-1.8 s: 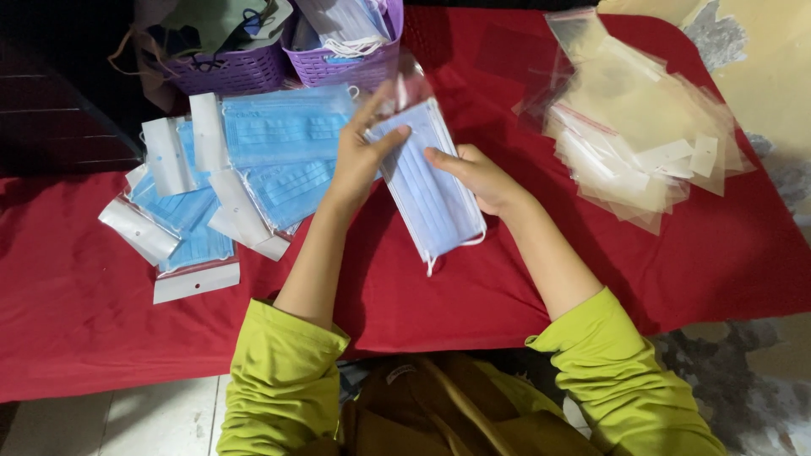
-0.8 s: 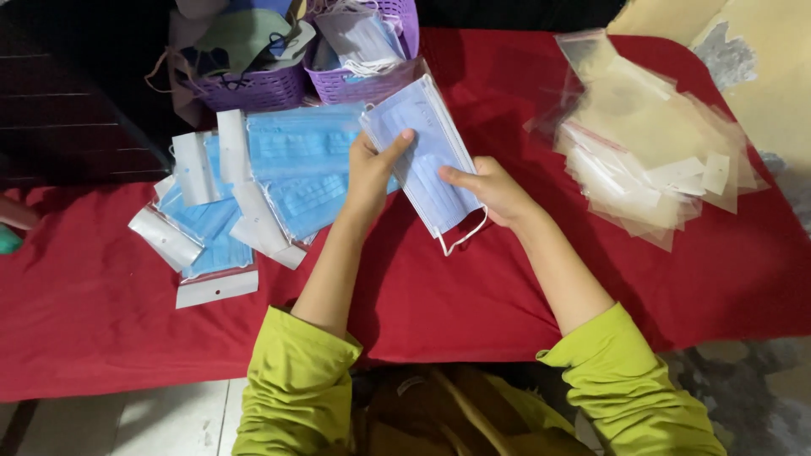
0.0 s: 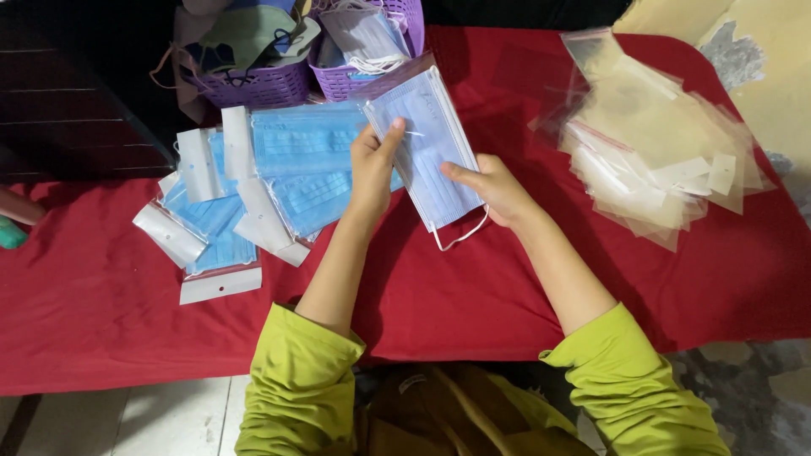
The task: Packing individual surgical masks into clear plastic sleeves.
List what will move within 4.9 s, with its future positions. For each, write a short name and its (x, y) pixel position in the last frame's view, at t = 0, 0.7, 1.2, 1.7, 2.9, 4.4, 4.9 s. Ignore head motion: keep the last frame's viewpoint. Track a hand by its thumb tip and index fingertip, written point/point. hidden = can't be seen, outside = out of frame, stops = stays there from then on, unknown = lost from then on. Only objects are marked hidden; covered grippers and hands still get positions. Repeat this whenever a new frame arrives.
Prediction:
lavender surgical mask: (426, 149) (415, 135) (403, 117) (405, 114) (398, 105) (415, 110) (401, 118)
clear plastic sleeve with white header: (416, 124) (403, 112) (392, 104) (397, 104) (386, 97) (405, 97) (391, 105)
left hand: (400, 120)/(406, 120) (392, 120)/(392, 123) (391, 120)/(384, 120) (413, 128)/(394, 115) (416, 128)/(403, 131) (459, 155)/(447, 137) (424, 127)/(411, 117)
right hand: (433, 156)/(435, 166) (445, 151)/(446, 155) (446, 152)/(443, 153) (451, 149)/(450, 145) (458, 147)/(462, 140) (454, 141)/(448, 142) (442, 154)/(436, 153)

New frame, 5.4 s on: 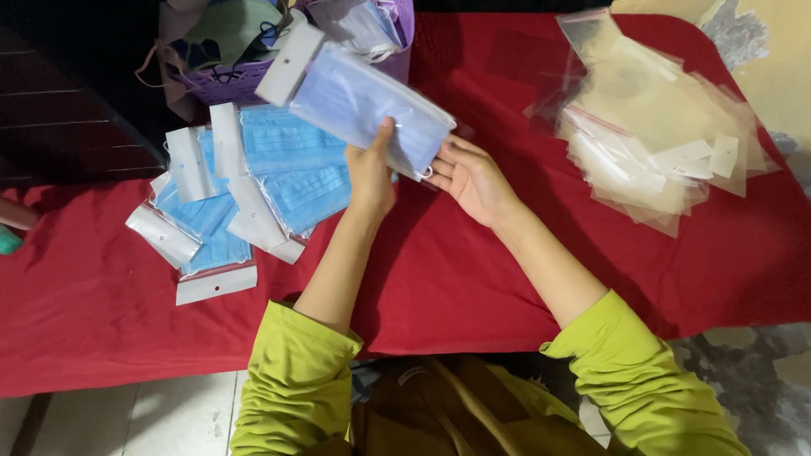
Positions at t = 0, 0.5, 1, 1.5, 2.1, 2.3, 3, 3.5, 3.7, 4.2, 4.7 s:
lavender surgical mask: (370, 109) (287, 122) (278, 106) (259, 100) stops
clear plastic sleeve with white header: (357, 103) (274, 123) (265, 105) (247, 103) stops
lavender surgical mask: hidden hidden (356, 24) (356, 24) (357, 20) (359, 15) (354, 6) (453, 114) (458, 126) (448, 170) (448, 170)
left hand: (392, 117)/(377, 112) (331, 110)/(293, 112) (299, 103)/(261, 108) (322, 105)/(252, 99) (372, 40)/(351, 39) (363, 45)/(340, 33) (334, 27)/(338, 13) (464, 149)/(498, 86) (494, 177)/(489, 121) (443, 163)/(436, 131) (443, 161)/(437, 135)
right hand: (439, 142)/(426, 133) (449, 143)/(442, 130) (448, 142)/(440, 129) (448, 140)/(441, 127) (443, 143)/(437, 131) (441, 143)/(434, 131) (442, 143)/(435, 132) (489, 108)/(462, 110) (462, 125)/(455, 129) (545, 113)/(558, 94) (575, 123)/(578, 115)

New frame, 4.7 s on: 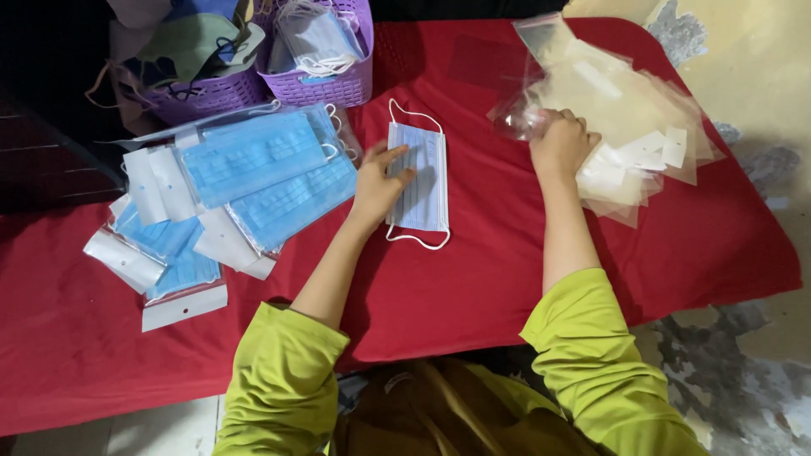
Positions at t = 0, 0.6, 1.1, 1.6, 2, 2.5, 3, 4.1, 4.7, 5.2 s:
lavender surgical mask: (418, 177) (418, 177) (418, 177) (418, 177) (418, 177) (418, 177) (418, 177) (418, 177) (436, 134) (446, 178)
clear plastic sleeve with white header: (526, 120) (342, 105) (346, 110) (355, 94) (389, 118) (364, 118) (383, 114) (375, 113) (371, 110) (381, 116)
left hand: (412, 170)/(404, 144) (382, 131)/(366, 109) (399, 136)/(381, 116) (375, 120)/(336, 115) (407, 139)/(369, 120) (362, 126)/(344, 103) (374, 129)/(356, 110) (372, 127)/(359, 113) (369, 128)/(354, 114) (368, 126)/(351, 111)
right hand: (538, 126)/(540, 118) (399, 160)/(419, 114) (415, 146)/(420, 144) (417, 143)/(416, 129) (401, 163)/(401, 168) (408, 153)/(407, 161) (437, 137)/(428, 122) (425, 157)/(434, 133) (474, 105)/(489, 99) (445, 123)/(464, 88)

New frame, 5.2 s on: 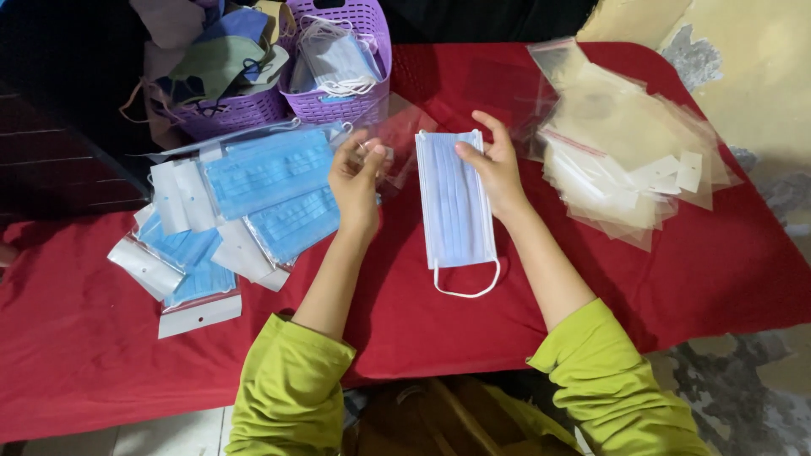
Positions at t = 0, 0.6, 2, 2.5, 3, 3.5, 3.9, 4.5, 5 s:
lavender surgical mask: (456, 199) (456, 199) (442, 205) (436, 224) (417, 197) (411, 181) (414, 182) (384, 150) (385, 136)
clear plastic sleeve with white header: (395, 137) (399, 144) (407, 145) (406, 155) (392, 152) (388, 149) (390, 149) (368, 128) (372, 120)
left hand: (382, 146)/(366, 131) (395, 152)/(381, 135) (414, 159)/(405, 140) (423, 167)/(420, 141) (395, 148)/(387, 126) (391, 141)/(378, 127) (393, 136)/(386, 134) (378, 135)/(367, 132) (405, 145)/(391, 138)
right hand: (458, 144)/(477, 111) (457, 145)/(472, 116) (447, 150)/(465, 119) (433, 167)/(450, 120) (428, 178)/(451, 118) (423, 174)/(428, 170) (423, 181)/(426, 175) (419, 176)/(423, 172) (428, 160)/(432, 158)

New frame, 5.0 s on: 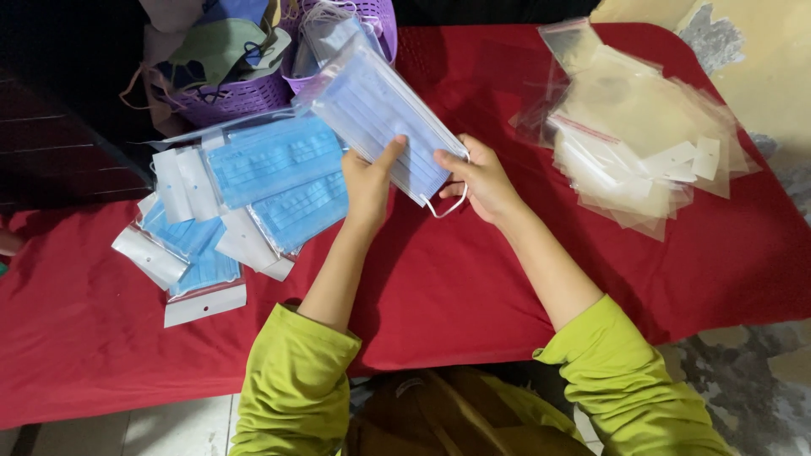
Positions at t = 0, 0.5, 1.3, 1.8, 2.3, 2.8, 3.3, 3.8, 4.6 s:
lavender surgical mask: (388, 124) (365, 121) (386, 122) (394, 116) (397, 104) (400, 102) (297, 118) (290, 128) (272, 134)
clear plastic sleeve with white header: (375, 108) (354, 113) (376, 109) (377, 101) (385, 91) (392, 90) (284, 115) (277, 128) (261, 134)
left hand: (409, 134)/(395, 126) (380, 125)/(366, 121) (415, 136)/(404, 137) (440, 150)/(426, 142) (454, 158)/(443, 157) (461, 162)/(449, 157) (369, 121)/(343, 125) (357, 123)/(320, 133) (369, 104)/(370, 82)
right hand: (433, 149)/(436, 146) (431, 159)/(432, 155) (425, 153)/(432, 141) (432, 153)/(432, 141) (472, 119)/(437, 131) (465, 119)/(434, 116) (446, 146)/(428, 133) (444, 147)/(425, 134) (433, 154)/(435, 128)

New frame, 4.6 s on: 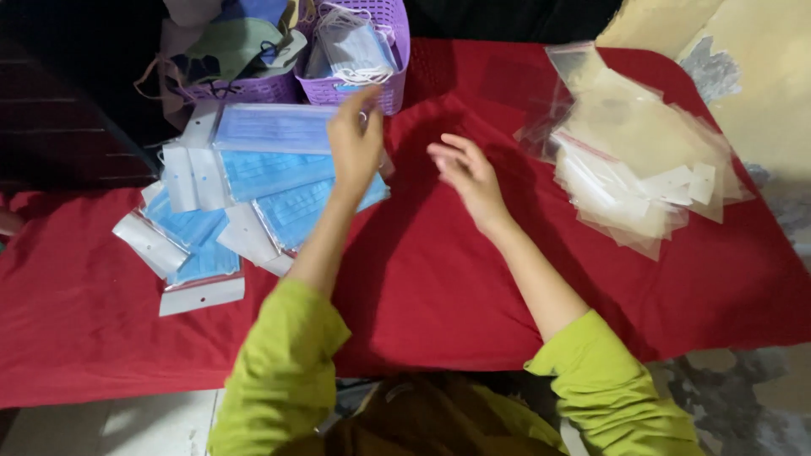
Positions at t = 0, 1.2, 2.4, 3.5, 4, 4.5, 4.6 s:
light blue surgical mask: hidden (384, 28) (443, 192) stops
clear plastic sleeve with white header: hidden hidden (572, 137) (409, 135) (400, 124) (388, 139) (390, 137)
left hand: (379, 108)/(382, 87) outside (436, 186)/(436, 160) (404, 142)/(390, 121) (387, 154)/(344, 102) (427, 143)/(369, 97) (429, 151)/(368, 99)
right hand: (439, 160)/(442, 136) (447, 160)/(451, 145) (562, 148)/(578, 138) (442, 164)/(443, 137) (424, 182)/(439, 138) (441, 160)/(440, 160) (442, 159)/(439, 159)

